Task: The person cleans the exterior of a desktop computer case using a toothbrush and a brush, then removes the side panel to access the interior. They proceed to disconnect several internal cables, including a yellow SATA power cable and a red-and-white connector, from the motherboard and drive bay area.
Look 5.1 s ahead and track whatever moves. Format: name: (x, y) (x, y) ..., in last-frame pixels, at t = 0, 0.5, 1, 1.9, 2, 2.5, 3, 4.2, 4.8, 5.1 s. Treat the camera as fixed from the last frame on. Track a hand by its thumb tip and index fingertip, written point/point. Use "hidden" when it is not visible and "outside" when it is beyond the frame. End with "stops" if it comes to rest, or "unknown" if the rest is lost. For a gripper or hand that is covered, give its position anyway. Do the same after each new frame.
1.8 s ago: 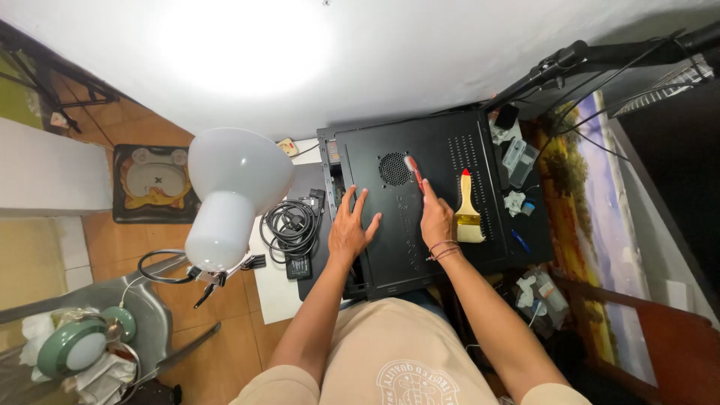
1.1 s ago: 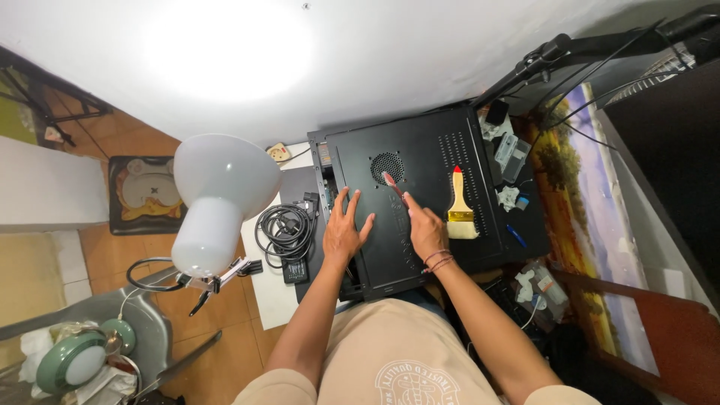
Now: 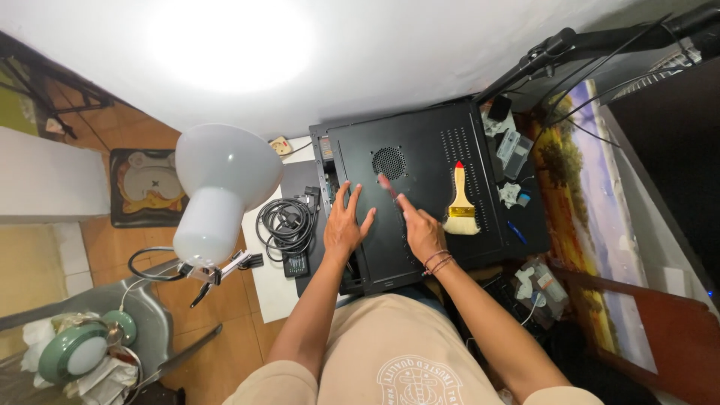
red toothbrush: (397, 198) (408, 198) (401, 184) (403, 173) (393, 185) (407, 191) (418, 198) (468, 144) stops
wooden paintbrush with red tip: (460, 202) (460, 202) (460, 202) (460, 202) (460, 202) (460, 202) (460, 202) (457, 204) (411, 152) (392, 152)
right hand: (407, 213)/(400, 195) (418, 216)/(413, 196) (411, 201)/(405, 182) (410, 191)/(406, 173) (402, 200)/(396, 181) (415, 208)/(412, 189) (428, 215)/(424, 197) (449, 191)/(465, 189) (407, 170)/(395, 157) (392, 167)/(386, 156)

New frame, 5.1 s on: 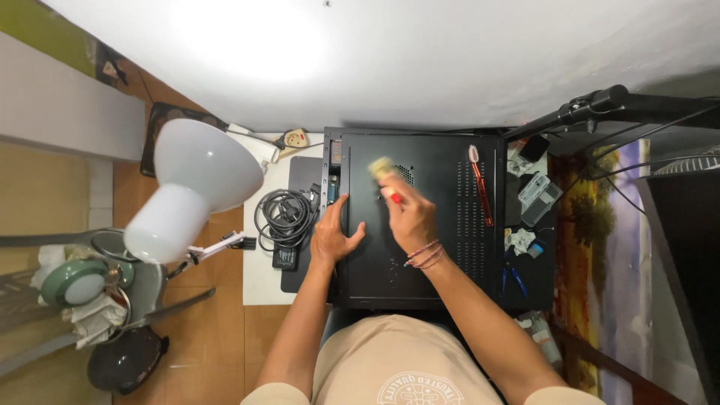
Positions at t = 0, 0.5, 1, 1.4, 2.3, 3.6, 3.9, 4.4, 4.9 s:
wooden paintbrush with red tip: (387, 181) (383, 176) (398, 193) (406, 194) (387, 213) (333, 178) (340, 195) (338, 227) (340, 235)
left hand: (362, 224)/(345, 193) (355, 223)/(341, 194) (353, 224)/(341, 197) (354, 225)/(343, 197) (353, 223)/(342, 196) (346, 216)/(334, 186) (326, 186)/(339, 183) stops
right hand: (387, 194)/(384, 182) (382, 189)/(378, 180) (395, 206)/(390, 197) (397, 208)/(395, 197) (387, 224)/(378, 216) (340, 186)/(337, 179) (346, 190)/(349, 185) (342, 227)/(344, 225) (345, 232)/(347, 228)

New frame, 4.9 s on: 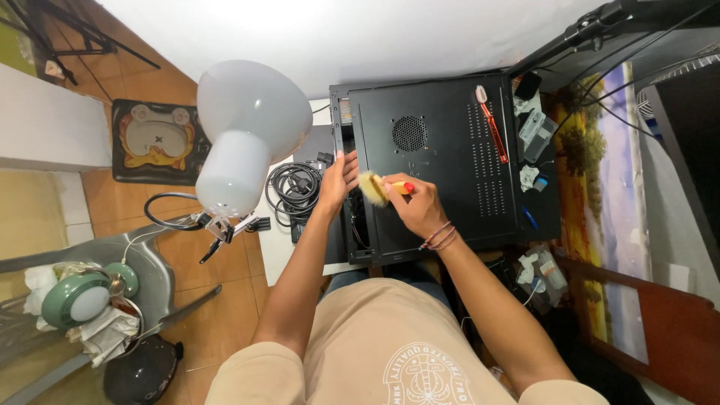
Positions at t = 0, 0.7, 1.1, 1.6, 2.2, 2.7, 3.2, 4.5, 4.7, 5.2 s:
wooden paintbrush with red tip: (385, 188) (433, 170) (381, 197) (384, 232) (439, 176) (433, 208) (437, 213) (419, 243) (392, 254) (465, 228)
left hand: (339, 152)/(355, 153) (342, 153)/(357, 151) (342, 155)/(355, 152) (342, 154)/(356, 151) (344, 155)/(356, 151) (345, 155)/(356, 151) (346, 156)/(356, 152) (347, 156)/(358, 152) (348, 156)/(358, 151) (355, 159)/(359, 151)
right hand: (387, 185)/(386, 182) (433, 173)/(432, 167) (381, 209)/(382, 203) (385, 227)/(384, 227) (444, 182)/(442, 173) (435, 222)/(429, 217) (443, 227)/(436, 218) (410, 246)/(410, 242) (389, 255)/(390, 258) (473, 226)/(466, 224)

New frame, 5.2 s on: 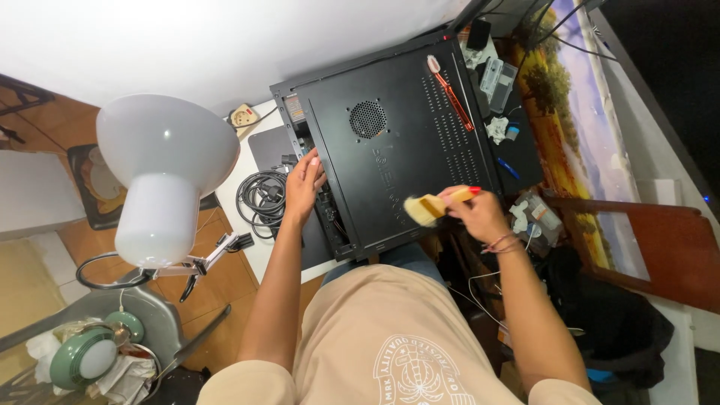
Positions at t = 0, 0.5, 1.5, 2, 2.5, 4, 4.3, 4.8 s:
red toothbrush: (450, 93) (450, 93) (450, 93) (450, 93) (431, 85) (416, 132) (421, 117) (447, 118)
wooden paintbrush with red tip: (439, 204) (487, 187) (500, 153) (474, 106) stops
black computer case side panel: (397, 147) (399, 144) (398, 143) (383, 148) (371, 154) stops
left hand: (314, 159)/(318, 149) (325, 162)/(320, 147) (329, 159)/(311, 146) (324, 159)/(291, 152) (355, 160)/(322, 136) (359, 171)/(335, 141) stops
right hand: (446, 200)/(440, 199) (489, 183)/(490, 182) (495, 144)/(504, 120) (465, 102)/(472, 71) (429, 105)/(432, 88) (422, 145)/(416, 129) (432, 131)/(426, 116) (446, 143)/(440, 127)

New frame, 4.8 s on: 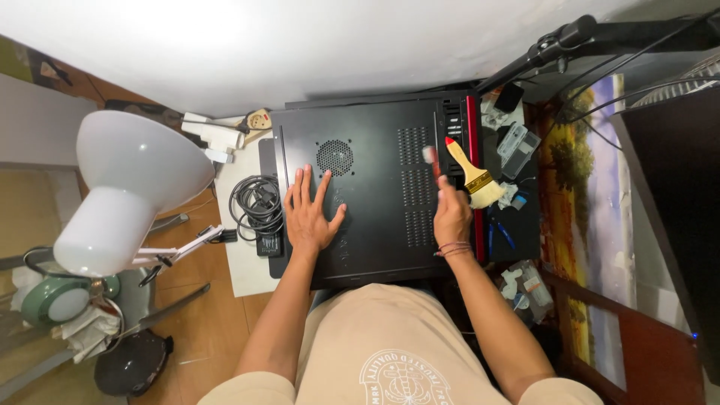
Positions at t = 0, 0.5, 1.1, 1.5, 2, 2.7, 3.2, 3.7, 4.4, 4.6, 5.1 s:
red toothbrush: (438, 175) (438, 184) (414, 169) (431, 155) (441, 157) (440, 180) (438, 193) (440, 204) (422, 228) (417, 233) (410, 239)
right hand: (435, 197)/(432, 181) (432, 202)/(432, 184) (426, 180)/(425, 164) (431, 166)/(428, 155) (441, 168)/(438, 154) (436, 197)/(430, 180) (434, 211)/(429, 196) (431, 217)/(430, 202) (418, 236)/(418, 222) (424, 238)/(424, 225) (421, 245)/(418, 229)

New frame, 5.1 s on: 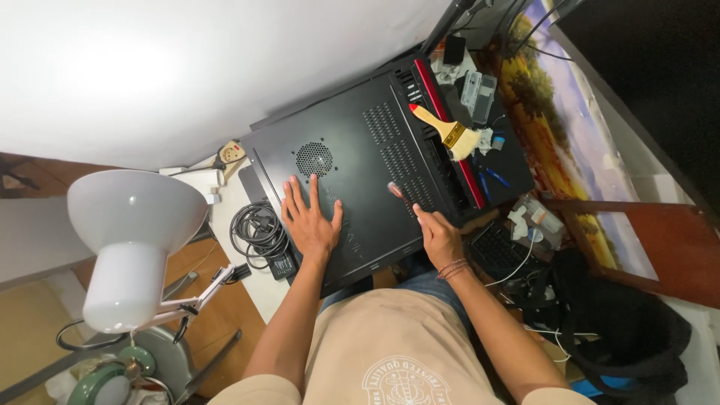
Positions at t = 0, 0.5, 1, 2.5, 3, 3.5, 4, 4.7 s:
red toothbrush: (413, 207) (424, 213) (429, 220) (457, 231) (437, 233) (423, 238) (462, 225) (468, 214)
right hand: (427, 213)/(419, 200) (433, 223)/(428, 210) (439, 229)/(434, 217) (473, 232)/(465, 228) (448, 233)/(439, 229) (435, 235)/(428, 232) (473, 237)/(473, 225) (476, 222)/(476, 212)

